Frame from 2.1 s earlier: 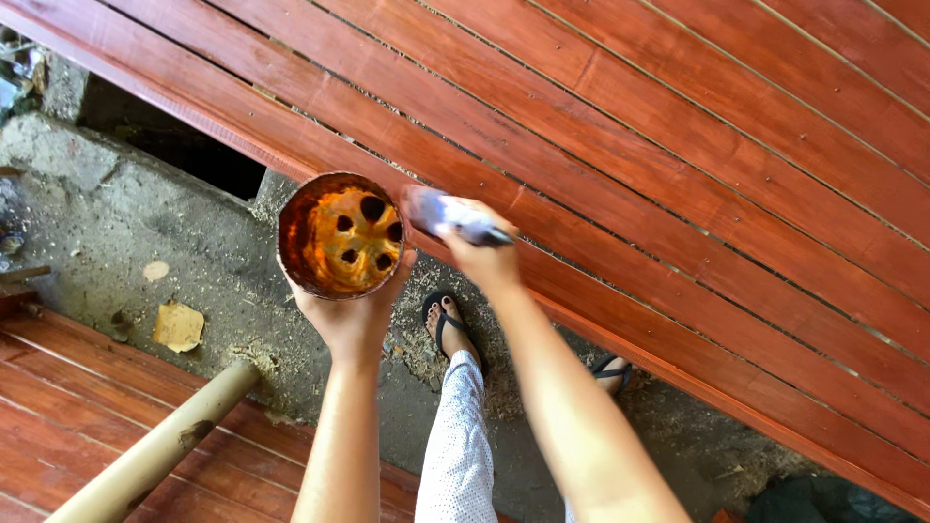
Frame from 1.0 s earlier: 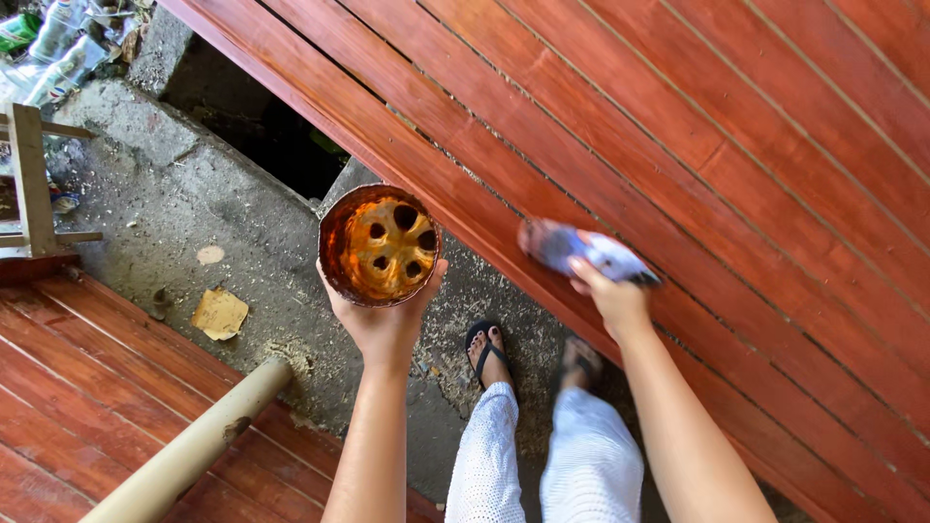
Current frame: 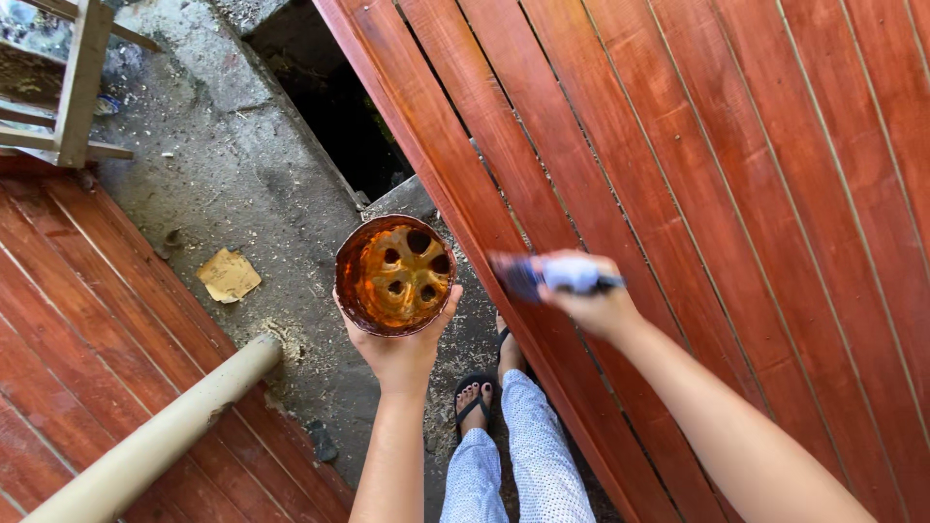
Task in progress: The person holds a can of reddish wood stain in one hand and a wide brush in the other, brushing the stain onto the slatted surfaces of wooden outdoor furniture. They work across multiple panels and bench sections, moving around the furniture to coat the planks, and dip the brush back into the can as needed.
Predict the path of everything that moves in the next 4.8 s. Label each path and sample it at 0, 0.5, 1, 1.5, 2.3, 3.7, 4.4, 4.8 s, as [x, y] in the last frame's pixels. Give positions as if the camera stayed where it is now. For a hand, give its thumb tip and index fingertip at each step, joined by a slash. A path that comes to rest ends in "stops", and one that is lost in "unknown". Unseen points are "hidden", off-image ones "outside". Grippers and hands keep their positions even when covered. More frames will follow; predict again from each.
cut plastic container of wood stain: [395, 276] [394, 259] [364, 254] [359, 249] [356, 210] [447, 271] [543, 363] [620, 454]
wide paintbrush with cloth-wrapped handle: [555, 275] [474, 114] [548, 310] [481, 176] [485, 197] [507, 296] [596, 425] [642, 511]
left hand: [457, 294]/[373, 265] [455, 276]/[374, 248] [431, 270]/[343, 245] [426, 270]/[347, 231] [426, 236]/[348, 191] [503, 313]/[431, 241] [570, 405]/[536, 333] [633, 494]/[619, 427]
right hand: [537, 287]/[534, 265] [477, 141]/[459, 124] [556, 321]/[534, 312] [468, 195]/[470, 172] [472, 208]/[479, 195] [491, 311]/[495, 295] [584, 448]/[577, 420] outside/[627, 499]

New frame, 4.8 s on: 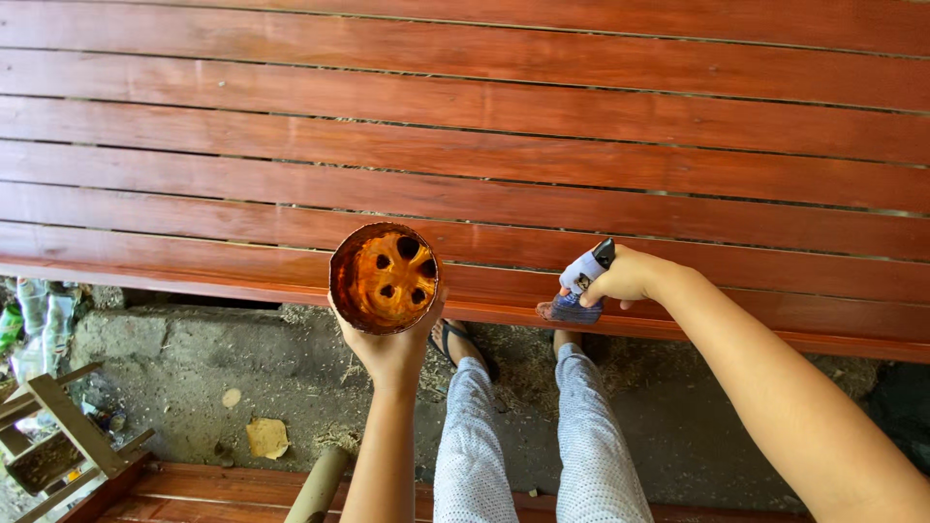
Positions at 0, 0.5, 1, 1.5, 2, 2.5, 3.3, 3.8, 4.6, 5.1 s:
cut plastic container of wood stain: [385, 278] [613, 288] [705, 298] [484, 268] [144, 371] [103, 380] outside outside outside outside
wide paintbrush with cloth-wrapped handle: [580, 280] [745, 295] [908, 308] [619, 226] [283, 248] [302, 223] [106, 227] [120, 222] outside outside
left hand: [442, 290]/[360, 263] [648, 314]/[574, 249] [734, 334]/[663, 252] [532, 284]/[435, 251] [206, 361]/[124, 368] [149, 366]/[87, 383] [1, 306]/outside outside outside outside
right hand: [585, 303]/[564, 285] [752, 318]/[722, 298] [905, 326]/[885, 298] [606, 251]/[594, 224] [279, 266]/[271, 246] [306, 242]/[292, 224] [109, 241]/[113, 229] [125, 242]/[112, 228] outside outside

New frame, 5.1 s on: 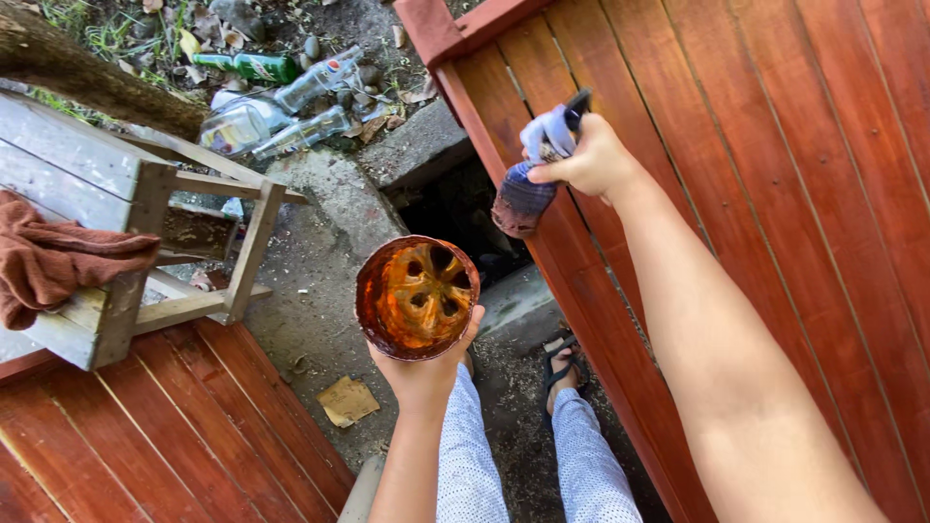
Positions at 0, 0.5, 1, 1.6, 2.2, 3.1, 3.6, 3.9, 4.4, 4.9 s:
cut plastic container of wood stain: [417, 298] [379, 258] [365, 222] [514, 329] [690, 511] outside outside outside outside outside
wide paintbrush with cloth-wrapped handle: [539, 160] [511, 74] [510, 148] [593, 374] outside outside outside outside outside outside
left hand: [477, 315]/[408, 286] [438, 281]/[361, 239] [424, 260]/[348, 204] [556, 379]/[502, 304] outside/[694, 481] outside outside outside outside unknown
right hand: [528, 179]/[530, 146] [496, 53]/[521, 51] [494, 147]/[526, 153] [588, 368]/[604, 384] outside [600, 506]/[606, 503] outside outside outside outside

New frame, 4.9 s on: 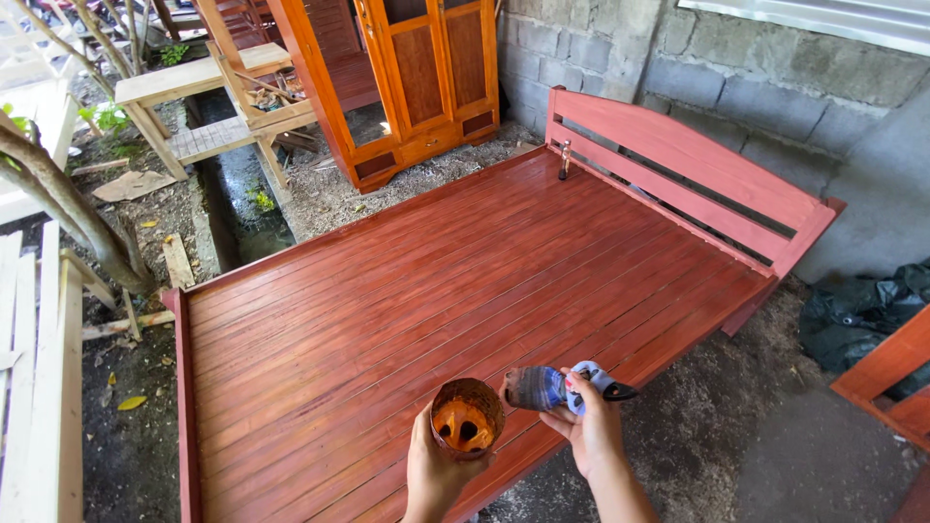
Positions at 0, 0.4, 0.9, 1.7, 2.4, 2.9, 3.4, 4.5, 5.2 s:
cut plastic container of wood stain: [466, 418] [474, 380] [406, 415] outside outside outside outside [9, 381] [26, 313]
wide paintbrush with cloth-wrapped handle: [564, 386] [547, 332] [447, 331] [210, 466] [170, 484] [135, 478] [141, 451] [56, 345] [26, 311]
left hand: [491, 453]/[443, 396] [500, 411]/[446, 366] [440, 434]/[371, 410] outside outside outside outside [21, 407]/outside [34, 321]/[20, 285]
right hand: [576, 373]/[565, 369] [556, 319]/[543, 320] [451, 318]/[441, 321] [205, 461]/[205, 453] [163, 482]/[181, 463] [124, 479]/[148, 457] [124, 448]/[157, 429] [39, 357]/[52, 333] [22, 322]/[29, 297]

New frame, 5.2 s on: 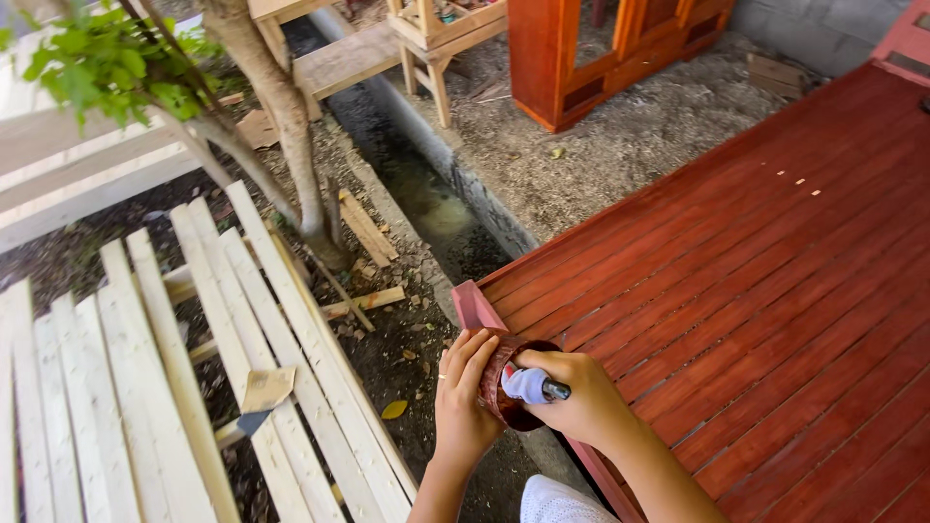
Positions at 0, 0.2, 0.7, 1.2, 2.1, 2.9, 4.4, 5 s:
cut plastic container of wood stain: [511, 382] [493, 335] [472, 225] [493, 247] [449, 286] [436, 292] [445, 293] [444, 292]
wide paintbrush with cloth-wrapped handle: [523, 384] [504, 345] [483, 237] [530, 306] [457, 380] [462, 395] [442, 392] [450, 373]
left hand: [511, 390]/[492, 338] [486, 339]/[480, 299] [461, 231]/[468, 193] [482, 271]/[493, 214] [445, 306]/[457, 270] [432, 311]/[443, 279] [438, 313]/[454, 278] [438, 311]/[453, 278]
right hand: [522, 401]/[519, 359] [507, 359]/[502, 330] [477, 247]/[482, 221] [512, 298]/[541, 300] [451, 371]/[463, 375] [448, 385]/[462, 388] [434, 382]/[447, 386] [440, 364]/[450, 370]

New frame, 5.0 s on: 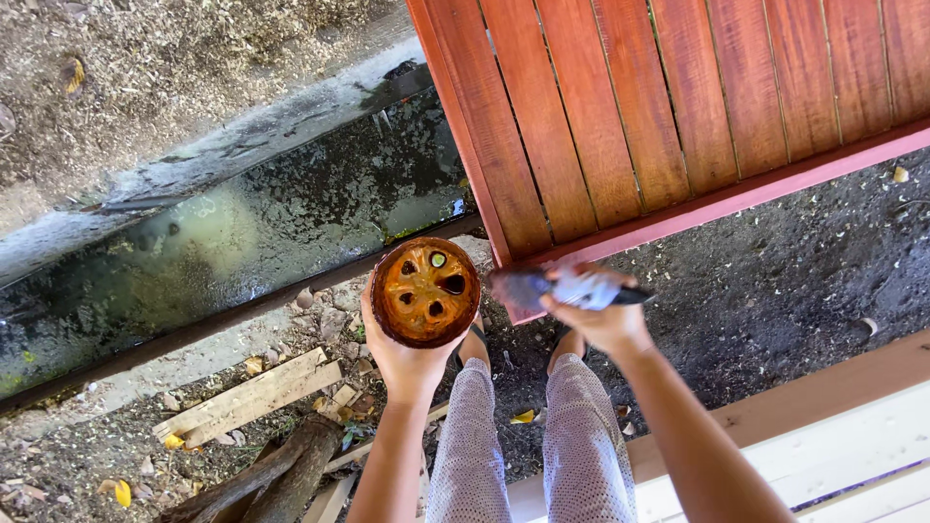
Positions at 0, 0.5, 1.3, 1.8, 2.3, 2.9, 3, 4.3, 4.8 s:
cut plastic container of wood stain: [426, 292] [421, 290] [420, 290] [422, 290] [424, 289] [444, 294] [444, 292] [458, 300] [455, 297]
wide paintbrush with cloth-wrapped handle: [567, 289] [527, 353] [557, 239] [535, 229] [565, 297] [639, 329] [648, 337] [566, 366] [571, 355]
left hand: [471, 311]/[390, 267] [468, 311]/[383, 267] [466, 305]/[372, 259] [467, 307]/[370, 262] [465, 305]/[371, 260] [484, 316]/[396, 259] [486, 315]/[399, 258] [498, 333]/[441, 268] [495, 331]/[434, 268]
right hand: [549, 306]/[556, 287] [519, 343]/[525, 325] [552, 264]/[547, 236] [544, 248]/[529, 223] [552, 318]/[557, 289] [611, 332]/[628, 313] [613, 338]/[633, 320] [559, 362]/[565, 348] [551, 349]/[563, 331]

